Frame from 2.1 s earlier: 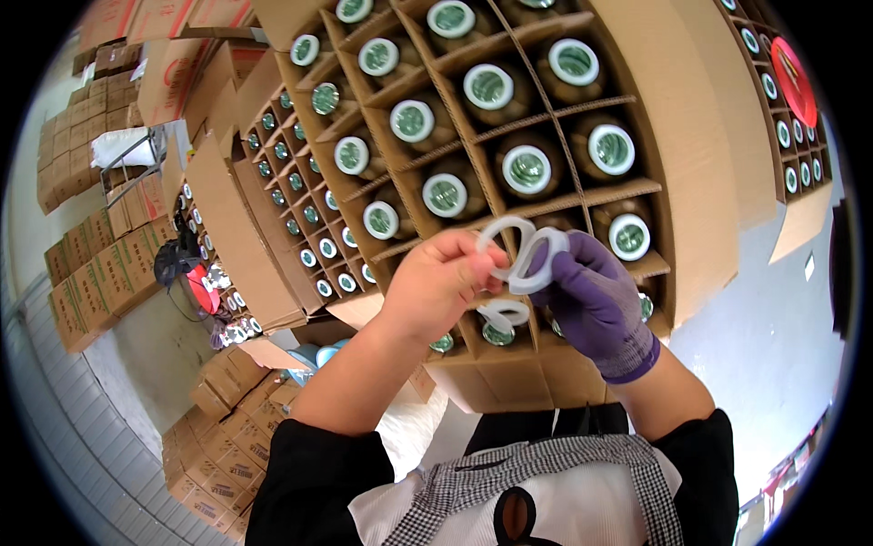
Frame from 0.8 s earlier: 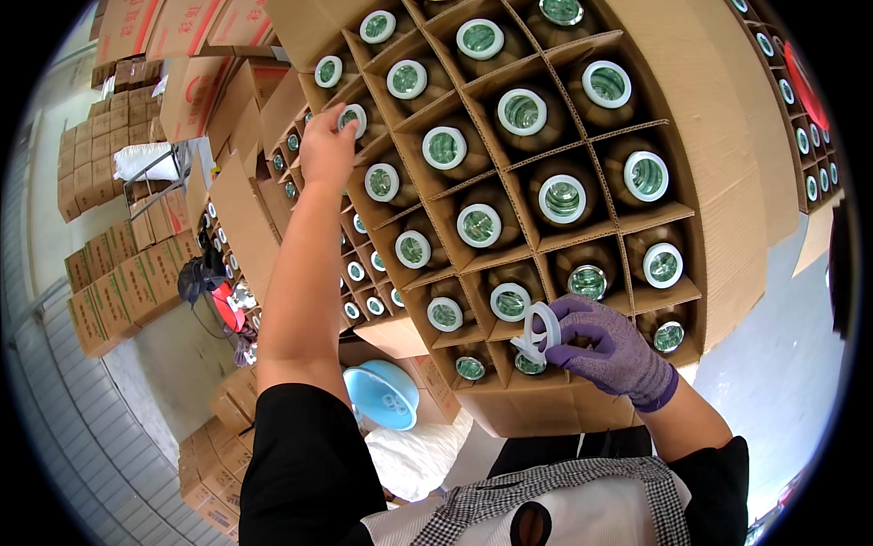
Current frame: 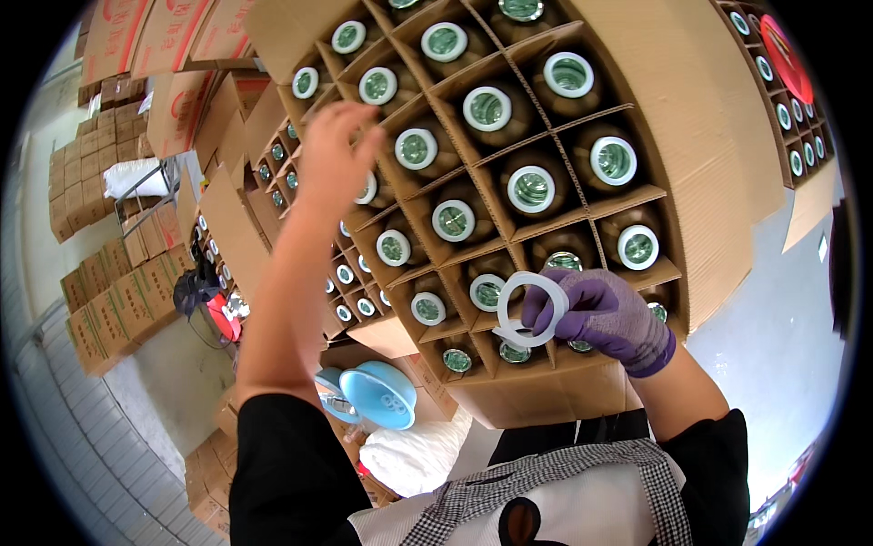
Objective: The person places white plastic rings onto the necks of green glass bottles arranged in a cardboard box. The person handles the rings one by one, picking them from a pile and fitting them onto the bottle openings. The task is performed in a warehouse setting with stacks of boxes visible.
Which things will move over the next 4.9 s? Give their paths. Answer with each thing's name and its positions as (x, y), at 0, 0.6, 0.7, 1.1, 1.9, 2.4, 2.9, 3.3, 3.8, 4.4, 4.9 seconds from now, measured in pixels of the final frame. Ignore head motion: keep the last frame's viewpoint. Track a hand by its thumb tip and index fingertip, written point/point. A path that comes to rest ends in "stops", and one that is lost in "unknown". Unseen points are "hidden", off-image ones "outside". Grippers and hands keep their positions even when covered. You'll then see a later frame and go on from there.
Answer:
white plastic ring: (531, 308) outside outside outside hidden hidden hidden hidden hidden outside hidden
small bunch of white plastic rings: (513, 337) (513, 337) (513, 337) (513, 337) (520, 333) (555, 341) (682, 234) (672, 240) (667, 242) (619, 338) (606, 359)
left hand: (379, 142)/(383, 114) outside outside (398, 5)/outside (508, 337)/(516, 321) (539, 344)/(539, 322) outside outside outside (606, 324)/(603, 326) (608, 382)/(603, 368)
right hand: (558, 336)/(539, 328) (640, 164)/(669, 114) (633, 174)/(664, 121) (633, 175)/(663, 122) (638, 167)/(661, 119) (556, 348)/(553, 332) (687, 231)/(671, 230) (667, 249)/(660, 241) (661, 252)/(657, 242) (609, 358)/(621, 336) (617, 371)/(614, 366)

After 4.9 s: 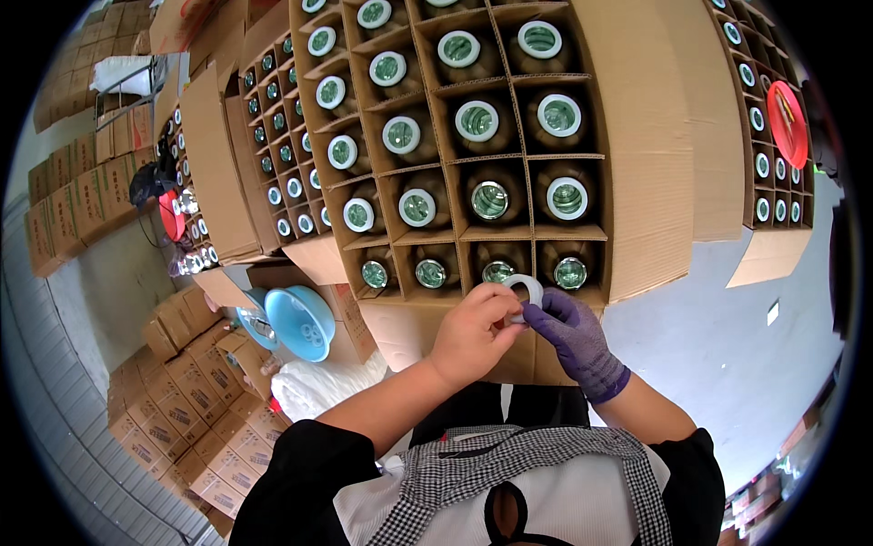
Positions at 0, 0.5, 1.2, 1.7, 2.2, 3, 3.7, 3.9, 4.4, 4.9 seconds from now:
small bunch of white plastic rings: (520, 298) (521, 308) (513, 336) (560, 319) (567, 272) hidden hidden hidden hidden hidden
white plastic ring: hidden (483, 188) (497, 200) stops
large bunch of white plastic rings: hidden hidden hidden hidden hidden hidden (328, 327) (334, 324) (327, 335) (297, 336)
left hand: (519, 324)/(516, 308) (478, 201)/(479, 190) (494, 214)/(500, 176) (544, 333)/(547, 322) (548, 272)/(544, 256) (618, 271)/(615, 262) (339, 331)/(320, 327) (346, 321)/(330, 314) (322, 340)/(321, 335) (293, 340)/(293, 326)
right hand: (529, 314)/(528, 312) (528, 321)/(530, 317) (518, 352)/(521, 342) (569, 329)/(559, 321) (593, 299)/(601, 273) (622, 282)/(632, 254) (341, 367)/(337, 348) (343, 362)/(345, 343) (313, 351)/(311, 333) (297, 350)/(298, 305)

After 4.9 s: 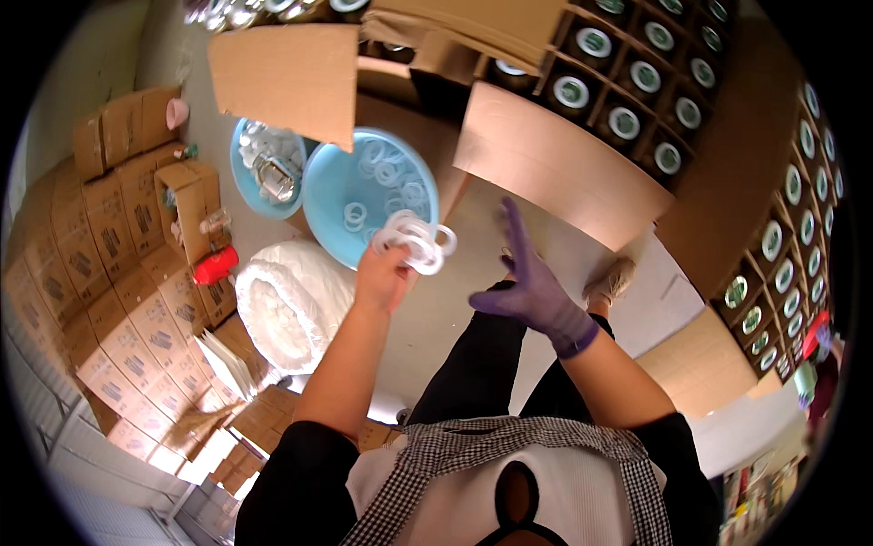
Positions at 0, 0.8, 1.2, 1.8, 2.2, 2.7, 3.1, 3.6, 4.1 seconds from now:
white plastic ring: hidden (729, 337) (725, 274) (723, 281) (740, 295) stops
white plastic ring: hidden hidden hidden hidden hidden hidden (762, 338) (748, 315) (755, 320)
large bunch of white plastic rings: (415, 242) (727, 358) (718, 373) (714, 383) (728, 386) (727, 395) (725, 379) (723, 385) (719, 384)
left hand: (407, 248)/(407, 218) (733, 321)/(729, 323) (708, 276)/(727, 272) (710, 288)/(730, 266) (730, 379)/(725, 366) (732, 387)/(728, 377) (754, 326)/(751, 325) (745, 288)/(748, 286) (732, 316)/(754, 310)
right hand: (475, 292)/(507, 206) (738, 360)/(736, 328) (727, 377)/(722, 347) (722, 387)/(716, 357) (735, 389)/(733, 357) (729, 402)/(731, 370) (731, 383)/(732, 357) (729, 390)/(728, 360) (725, 388)/(723, 360)

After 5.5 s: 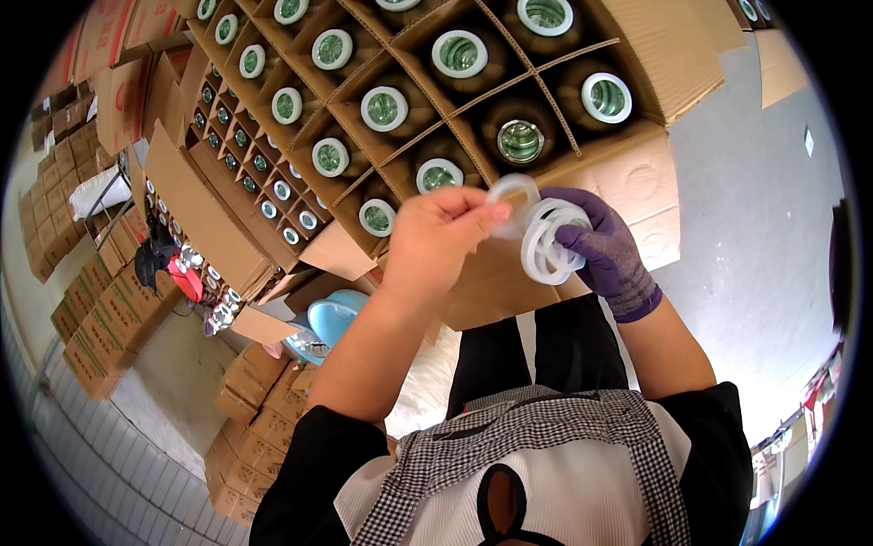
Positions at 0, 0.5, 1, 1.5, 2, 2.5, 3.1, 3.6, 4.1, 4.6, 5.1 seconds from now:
white plastic ring: (511, 205) (517, 145) (519, 136) (522, 143) stops
large bunch of white plastic rings: (554, 240) (587, 239) (572, 253) (497, 306) (358, 328) (290, 268) (309, 263) (293, 238) (281, 210) (303, 204) (311, 209)
white plastic ring: hidden hidden hidden hidden hidden (259, 231) (281, 158) (275, 155) (263, 163) stops
left hand: (501, 217)/(500, 212) (508, 181)/(525, 161) (528, 175)/(533, 126) (476, 279)/(470, 259) (343, 317)/(353, 316) (255, 231)/(260, 232) (277, 165)/(277, 167) (283, 158)/(270, 148) (268, 206)/(274, 205) (261, 187)/(264, 184) (269, 184)/(259, 186)
right hand: (563, 233)/(542, 195) (599, 232)/(576, 199) (582, 249)/(556, 214) (498, 305)/(480, 269) (344, 331)/(349, 305) (276, 265)/(286, 241) (303, 255)/(308, 245) (284, 229)/(294, 216) (281, 201)/(283, 194) (296, 192)/(305, 188) (303, 201)/(310, 195)

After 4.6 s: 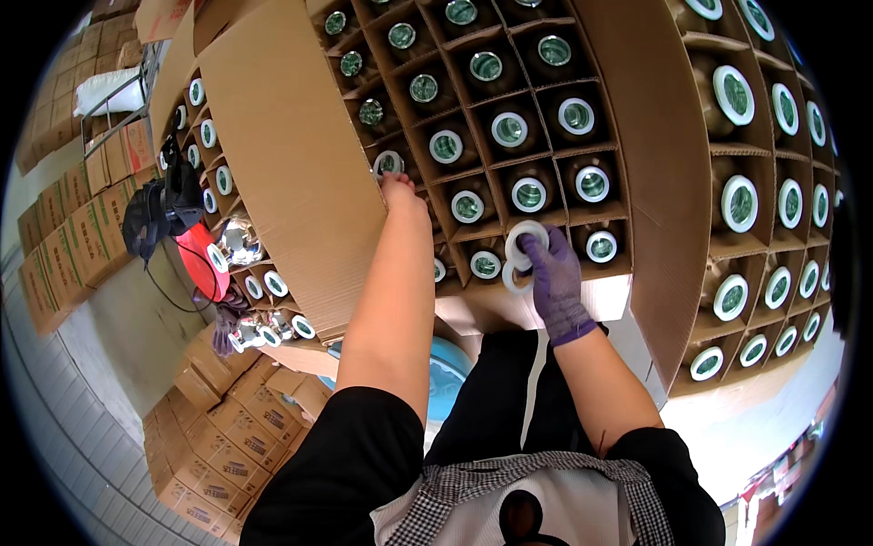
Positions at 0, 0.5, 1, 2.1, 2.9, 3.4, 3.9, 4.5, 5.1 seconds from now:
large bunch of white plastic rings: (524, 254) (528, 265) (529, 258) (584, 216) (558, 246) (553, 247) (553, 246) (568, 207) (546, 235)
white plastic ring: hidden hidden hidden (521, 125) (477, 68) (473, 69) (486, 69) stops
left hand: (385, 168)/(389, 166) (401, 171)/(379, 165) (394, 165)/(370, 158) (510, 128)/(504, 128) (464, 80)/(463, 72) (460, 67)/(451, 58) (486, 77)/(482, 48) (564, 193)/(555, 187) (540, 59)/(544, 55)
right hand: (527, 235)/(526, 229) (525, 249)/(525, 240) (529, 242)/(522, 232) (591, 199)/(571, 196) (569, 230)/(553, 222) (562, 230)/(546, 226) (563, 230)/(546, 226) (556, 205)/(560, 182) (548, 224)/(541, 214)

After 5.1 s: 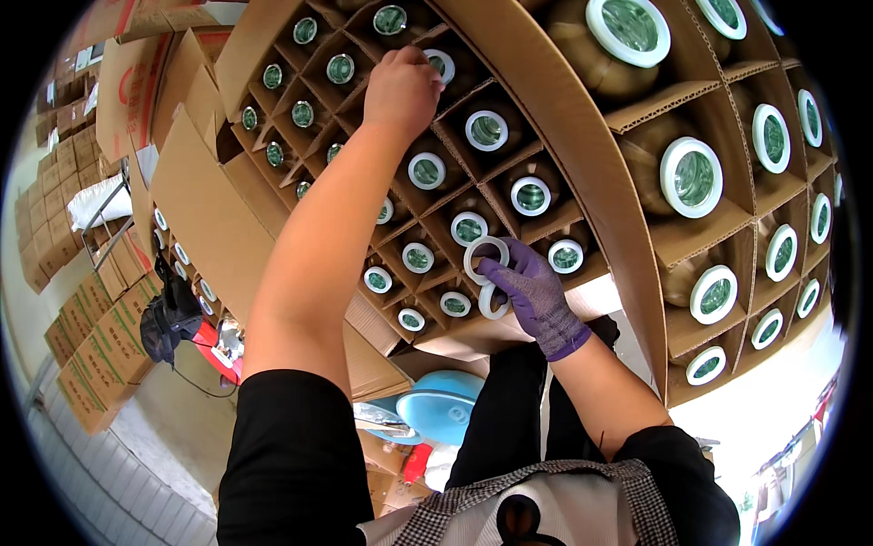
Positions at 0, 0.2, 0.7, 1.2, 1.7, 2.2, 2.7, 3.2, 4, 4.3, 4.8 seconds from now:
large bunch of white plastic rings: (488, 272) (489, 271) (499, 242) (472, 293) (473, 299) (466, 270) (462, 258) (479, 262) (360, 347) hidden hidden
white plastic ring: hidden hidden hidden hidden hidden hidden hidden hidden (317, 222) (317, 178) (317, 183)
left hand: (433, 81)/(436, 75) (438, 85)/(443, 64) (471, 130)/(451, 116) (332, 156)/(326, 153) (343, 163)/(331, 145) (440, 231)/(429, 226) (456, 286)/(448, 271) (468, 271)/(460, 272) (304, 228)/(304, 221) (307, 189)/(308, 183) (310, 192)/(307, 189)
right hand: (484, 262)/(480, 249) (487, 262)/(482, 250) (496, 233)/(492, 219) (466, 265)/(461, 253) (472, 275)/(463, 262) (479, 245)/(468, 232) (469, 271)/(463, 263) (479, 257)/(477, 261) (369, 354)/(368, 343) (360, 355)/(360, 349) (359, 354)/(353, 344)

